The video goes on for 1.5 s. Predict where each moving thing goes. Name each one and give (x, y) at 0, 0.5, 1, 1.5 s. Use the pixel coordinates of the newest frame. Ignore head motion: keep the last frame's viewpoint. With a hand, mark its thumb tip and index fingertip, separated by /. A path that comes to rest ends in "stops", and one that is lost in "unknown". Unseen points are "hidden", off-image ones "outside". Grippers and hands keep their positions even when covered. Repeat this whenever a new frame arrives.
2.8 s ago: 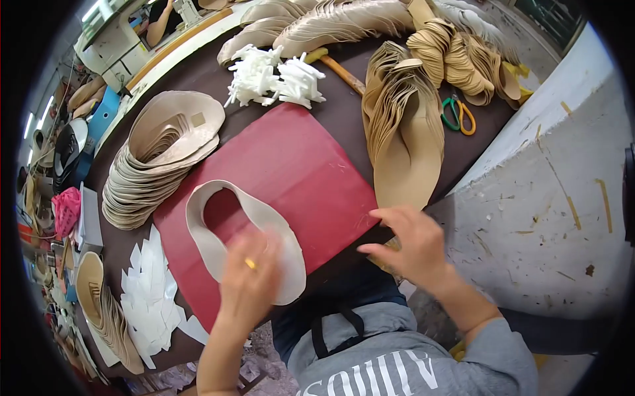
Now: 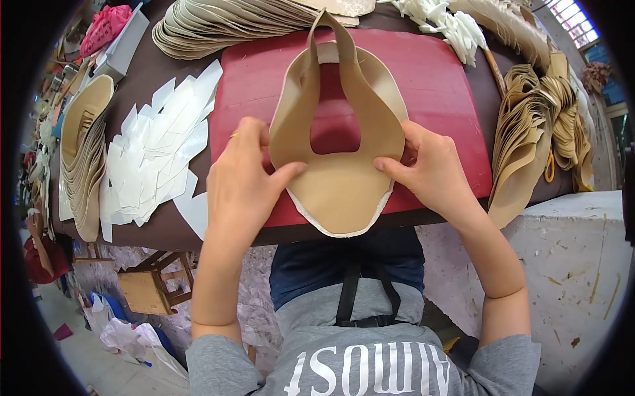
tan shoe lining piece: (339, 168) (376, 129) (371, 101) (334, 134)
left hand: (287, 168)/(273, 145) (379, 220)/(378, 172) (395, 184)/(394, 141) (382, 169)/(381, 133)
right hand: (390, 165)/(389, 148) (412, 131)/(405, 119) (400, 101)/(391, 84) (381, 115)/(364, 100)

